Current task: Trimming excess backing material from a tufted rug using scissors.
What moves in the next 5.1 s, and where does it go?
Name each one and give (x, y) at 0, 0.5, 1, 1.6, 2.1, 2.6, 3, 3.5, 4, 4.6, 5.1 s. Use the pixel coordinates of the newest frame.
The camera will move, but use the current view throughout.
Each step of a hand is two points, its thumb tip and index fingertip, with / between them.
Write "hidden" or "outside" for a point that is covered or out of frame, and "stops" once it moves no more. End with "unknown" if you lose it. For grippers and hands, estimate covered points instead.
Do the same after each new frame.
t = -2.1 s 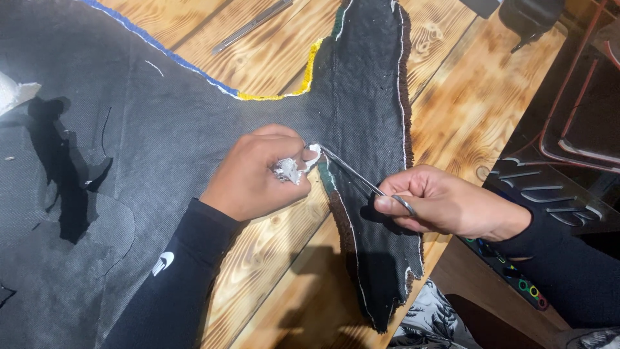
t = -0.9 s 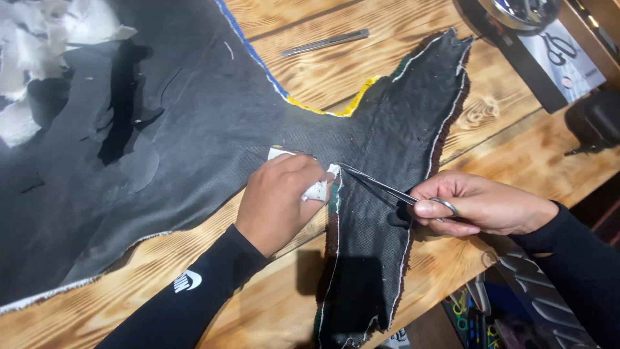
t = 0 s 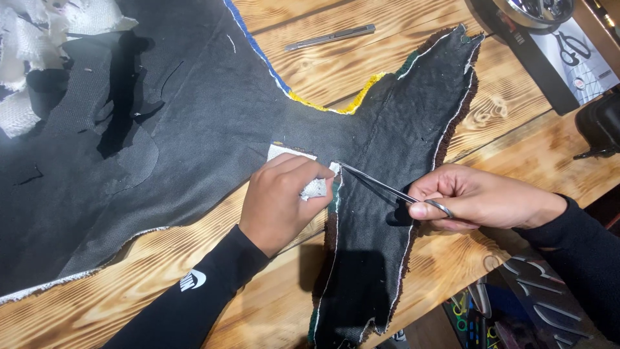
silver metal scissors: (393, 190) (396, 190) (396, 186) (395, 180) (396, 177) (395, 176) (395, 175) (392, 178) stops
strip of white backing cloth: (312, 186) (311, 188) (311, 190) (298, 181) (296, 180) (298, 185) (295, 181) (299, 188) stops
left hand: (331, 186)/(325, 180) (330, 188)/(324, 181) (327, 187)/(322, 183) (322, 181)/(316, 175) (320, 179)/(314, 173) (321, 185)/(313, 182) (318, 178)/(310, 176) (320, 188)/(311, 184) stops
right hand: (412, 211)/(442, 224) (414, 215)/(458, 205) (416, 213)/(435, 220) (417, 201)/(450, 206) (420, 194)/(447, 203) (420, 195)/(446, 203) (422, 192)/(445, 201) (416, 198)/(444, 202) (415, 206)/(438, 211) (411, 204)/(448, 205) (410, 203)/(442, 208)

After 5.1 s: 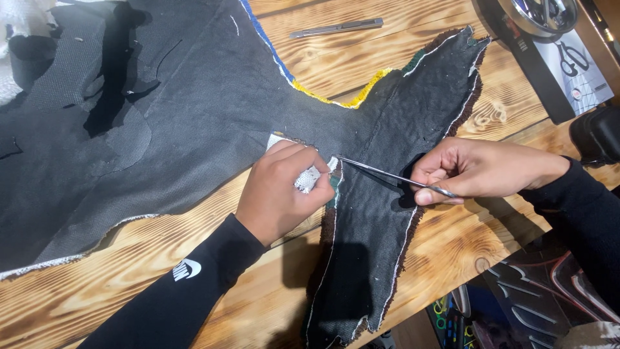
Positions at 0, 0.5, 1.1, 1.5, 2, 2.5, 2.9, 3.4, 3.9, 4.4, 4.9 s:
silver metal scissors: (397, 177) (393, 179) (398, 178) (399, 177) (397, 105) (355, 92) (352, 111) (336, 89) (349, 104) (342, 122) (344, 120)
strip of white backing cloth: (307, 178) (306, 178) (309, 180) (302, 170) (297, 162) (313, 160) (313, 160) (313, 160) (251, 115) (239, 108) (240, 134)
left hand: (326, 179)/(317, 177) (324, 179)/(315, 177) (326, 180)/(318, 177) (318, 171)/(310, 166) (315, 160)/(311, 154) (296, 168)/(268, 108) (270, 158)/(266, 122) (224, 124)/(230, 89) (269, 147)/(267, 138) (262, 138)/(259, 133) (260, 133)/(255, 129)
right hand: (417, 200)/(447, 207) (414, 204)/(443, 210) (415, 200)/(437, 210) (426, 198)/(453, 207) (408, 153)/(413, 139) (368, 134)/(375, 86) (370, 149)/(373, 109) (362, 127)/(356, 91) (371, 141)/(373, 98) (394, 143)/(382, 111) (406, 135)/(380, 111)

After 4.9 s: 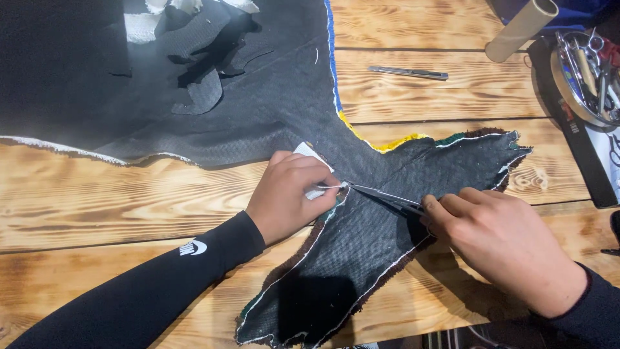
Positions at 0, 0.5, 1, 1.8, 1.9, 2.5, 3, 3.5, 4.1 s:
strip of white backing cloth: (316, 189) (317, 161) stops
right hand: (447, 228)/(429, 202) (456, 227)/(436, 194) (457, 226)/(441, 194) (457, 231)/(440, 194) (453, 230)/(437, 195) (448, 235)/(437, 200) (456, 233)/(437, 196) stops

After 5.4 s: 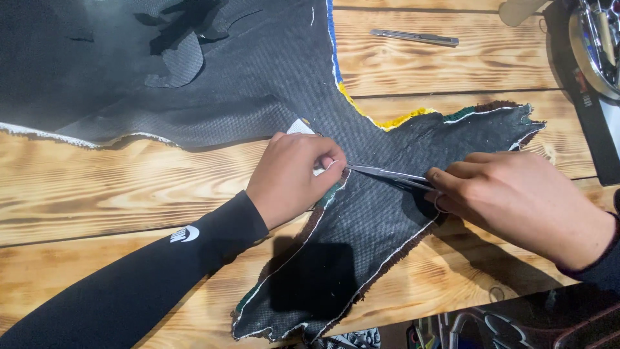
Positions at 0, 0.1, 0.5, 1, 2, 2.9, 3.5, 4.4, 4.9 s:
silver metal scissors: (397, 176) (396, 175) (392, 171) (391, 166) stops
strip of white backing cloth: (319, 168) (316, 168) (311, 167) stops
right hand: (440, 209)/(433, 182) (443, 206)/(431, 177) (448, 196)/(429, 164) (455, 177)/(430, 158) (442, 176)/(422, 155) (438, 184)/(422, 161) (439, 182)/(436, 160) (443, 179)/(427, 153) (440, 182)/(425, 157)

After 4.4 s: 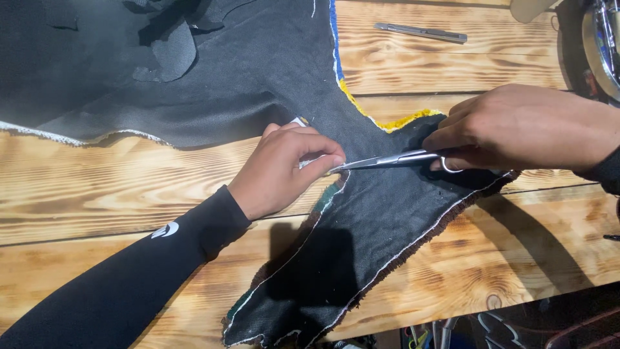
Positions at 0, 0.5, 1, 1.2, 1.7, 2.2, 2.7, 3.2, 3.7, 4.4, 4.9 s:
strip of white backing cloth: (306, 163) (306, 162) (295, 121) (295, 121) (311, 170) (331, 174) (332, 173) (298, 155) (296, 152) stops
left hand: (341, 164)/(340, 165) (337, 163)/(343, 160) (336, 166)/(340, 164) (335, 166)/(341, 163) (332, 184)/(329, 172) (322, 191)/(321, 182) (321, 191)/(321, 182) (329, 164)/(321, 159) (328, 159)/(321, 156) stops
right hand: (445, 176)/(429, 150) (441, 179)/(427, 154) (437, 181)/(416, 152) (439, 172)/(416, 150) (435, 177)/(420, 148) (443, 162)/(417, 133) (452, 153)/(418, 129) (446, 155)/(417, 131) (444, 160)/(417, 138) (428, 179)/(418, 152) (441, 167)/(418, 146)

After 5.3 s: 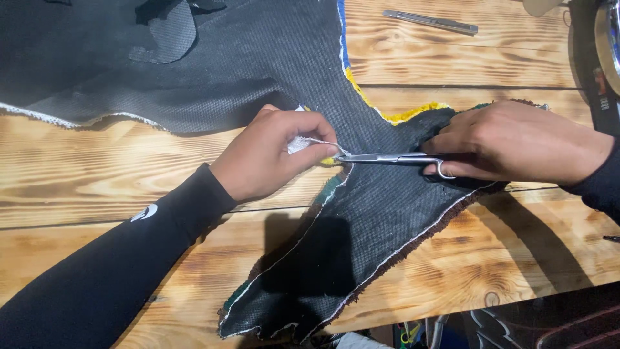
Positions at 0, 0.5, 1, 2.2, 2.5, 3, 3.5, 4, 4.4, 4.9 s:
strip of white backing cloth: (299, 144) (299, 143) (301, 142) (300, 140) (299, 138) (298, 136) (297, 134) (299, 134) (297, 138) (298, 130)
left hand: (336, 151)/(329, 149) (337, 152)/(330, 150) (338, 153)/(332, 150) (335, 148)/(334, 146) (336, 146)/(334, 145) (336, 145)/(334, 144) (334, 143)/(333, 141) (336, 142)/(336, 139) (318, 154)/(328, 134) (321, 145)/(332, 122)
right hand: (437, 180)/(426, 152) (434, 188)/(427, 161) (431, 185)/(422, 159) (429, 184)/(415, 158) (429, 193)/(421, 163) (426, 189)/(415, 165) (423, 193)/(416, 177) (426, 188)/(415, 169) (424, 198)/(425, 183) (427, 195)/(417, 185)

